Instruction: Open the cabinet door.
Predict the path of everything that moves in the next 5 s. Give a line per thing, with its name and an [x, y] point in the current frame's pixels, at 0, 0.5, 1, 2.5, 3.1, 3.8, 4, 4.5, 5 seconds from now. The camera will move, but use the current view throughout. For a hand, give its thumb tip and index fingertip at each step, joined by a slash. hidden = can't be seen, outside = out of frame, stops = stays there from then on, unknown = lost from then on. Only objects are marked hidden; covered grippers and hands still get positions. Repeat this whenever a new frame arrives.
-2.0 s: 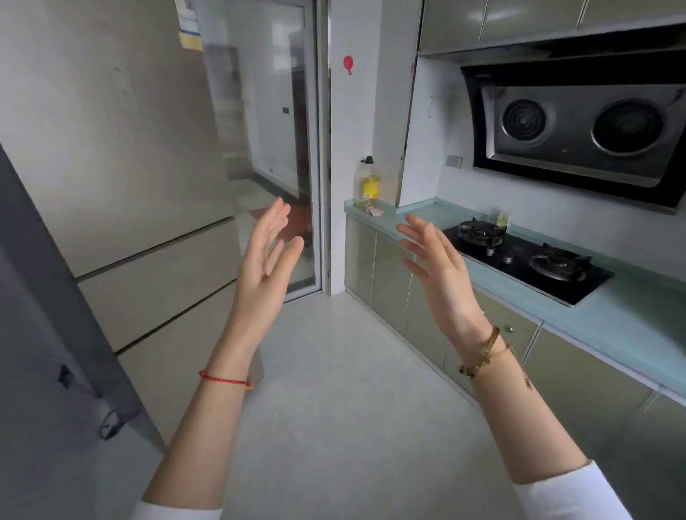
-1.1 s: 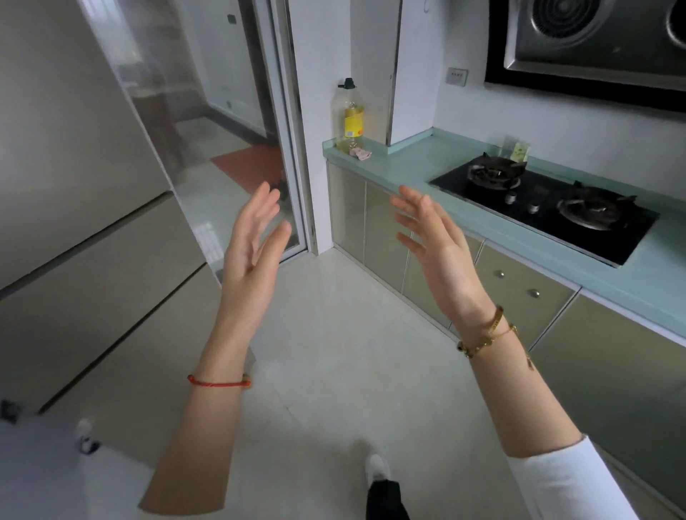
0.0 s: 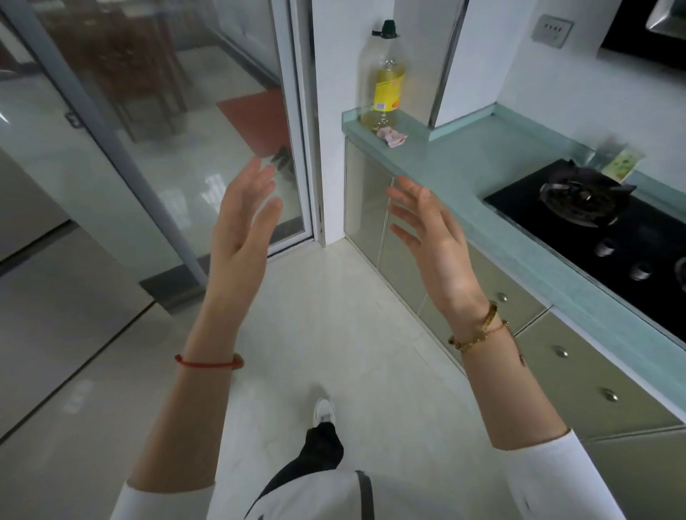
olive cabinet door with silver frame: [366, 201] [366, 201] [366, 201] [366, 201] [366, 201] [366, 201] [369, 200] [360, 203] [344, 206]
left hand: [274, 202]/[260, 164] [294, 103]/[286, 80] [318, 81]/[315, 64] [356, 125]/[362, 117] [363, 181]/[366, 172] [378, 169]/[381, 163] [381, 167]/[383, 163] [366, 171]/[369, 167] [342, 176]/[347, 169]
right hand: [423, 191]/[396, 180] [395, 109]/[381, 107] [397, 81]/[387, 83] [386, 129]/[385, 127] [379, 185]/[378, 181] [390, 173]/[389, 171] [388, 174]/[388, 170] [381, 182]/[379, 182] [352, 183]/[349, 174]

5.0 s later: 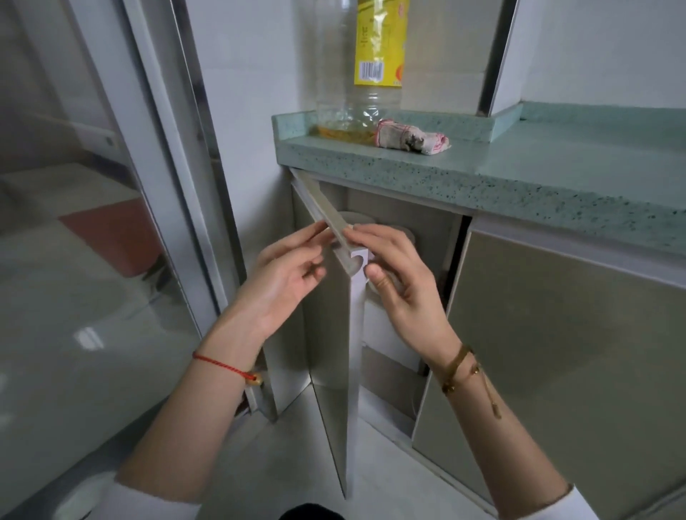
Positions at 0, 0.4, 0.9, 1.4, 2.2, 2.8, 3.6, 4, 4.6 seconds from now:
olive cabinet door with silver frame: [327, 338] [283, 332] [239, 311] [230, 304] [240, 264] stops
olive cabinet door with silver frame: [557, 375] [557, 375] [557, 375] [557, 375] [557, 375] [540, 390] [533, 417] [558, 474] outside
left hand: [322, 251]/[333, 224] [279, 333]/[255, 288] [146, 310]/[118, 284] [143, 304]/[95, 265] [329, 293]/[323, 262] [476, 261]/[470, 241] [457, 302]/[456, 297] [485, 397]/[482, 369] outside
right hand: [368, 264]/[351, 234] [261, 275]/[247, 248] [122, 255]/[110, 229] [97, 241]/[83, 205] [336, 242]/[334, 222] [473, 243]/[489, 209] [456, 259]/[487, 245] [507, 338]/[550, 326] unknown

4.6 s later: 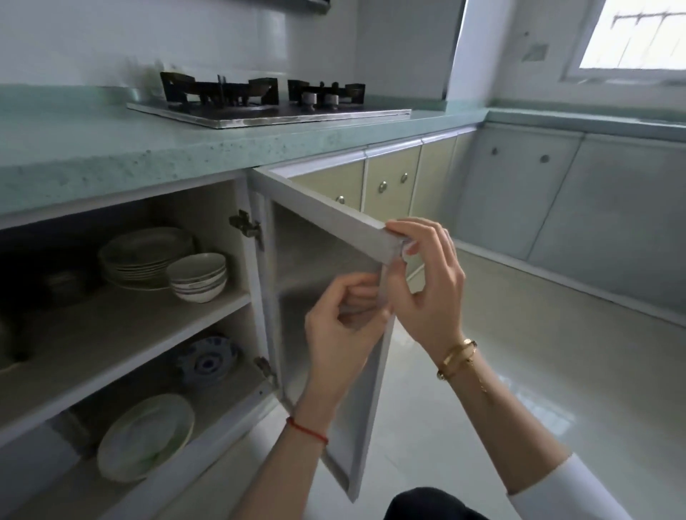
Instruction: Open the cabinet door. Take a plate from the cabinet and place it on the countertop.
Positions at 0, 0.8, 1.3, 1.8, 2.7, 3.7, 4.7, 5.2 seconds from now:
olive cabinet door with silver frame: [325, 322] [338, 304] [349, 310] [290, 371] stops
white plate with green leaf pattern: [146, 437] [146, 437] [146, 437] [146, 437] [146, 437] [154, 433] [146, 442] [125, 427]
left hand: [392, 310]/[379, 280] [442, 259]/[424, 242] [347, 273]/[341, 258] [167, 339]/[169, 325] [97, 464]/[93, 457] [120, 469]/[106, 462] [101, 496]/[82, 483] [43, 502]/[18, 475]
right hand: [404, 258]/[393, 227] [439, 221]/[440, 194] [380, 212]/[376, 207] [224, 279]/[218, 280] [167, 405]/[168, 402] [193, 408]/[195, 401] [195, 408]/[188, 403] [200, 386]/[193, 379]

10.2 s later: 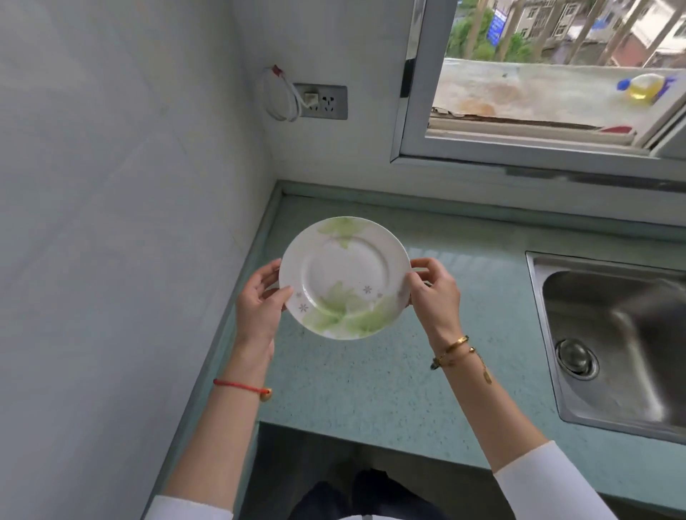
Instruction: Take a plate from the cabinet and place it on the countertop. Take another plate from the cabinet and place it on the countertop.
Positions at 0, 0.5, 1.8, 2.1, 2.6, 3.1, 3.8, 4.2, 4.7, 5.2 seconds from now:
white plate with green leaf pattern: [345, 278] [340, 230] [337, 245] [339, 244] [339, 244] [339, 244] [339, 244] hidden hidden hidden
left hand: [290, 290]/[280, 263] [301, 236]/[294, 217] [305, 248]/[302, 233] [300, 241]/[294, 231] [300, 243]/[297, 231] [302, 313]/[288, 297] outside unknown
right hand: [412, 275]/[405, 268] [387, 228]/[385, 226] [375, 245]/[376, 247] [384, 238]/[383, 242] [392, 238]/[392, 236] [385, 278]/[379, 275] outside unknown

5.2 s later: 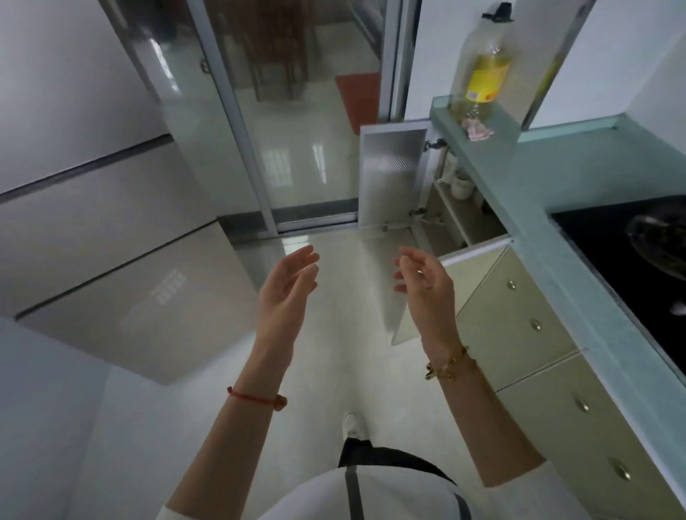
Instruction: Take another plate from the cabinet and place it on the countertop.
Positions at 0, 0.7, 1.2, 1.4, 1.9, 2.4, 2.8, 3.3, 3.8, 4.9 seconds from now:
left hand: [312, 271]/[312, 251] [307, 125]/[308, 117] [352, 81]/[356, 77] [377, 77]/[384, 73] [426, 100]/[434, 97] [435, 158]/[442, 158] [438, 214]/[441, 214] [448, 246]/[451, 246] [451, 253]/[455, 252] [437, 244]/[444, 242]
right hand: [405, 260]/[401, 251] [369, 132]/[368, 131] [394, 102]/[396, 103] [417, 105]/[419, 106] [455, 121]/[457, 123] [449, 181]/[450, 182] [445, 238]/[447, 239] [459, 273]/[460, 276] [462, 280]/[464, 281] [450, 270]/[455, 273]

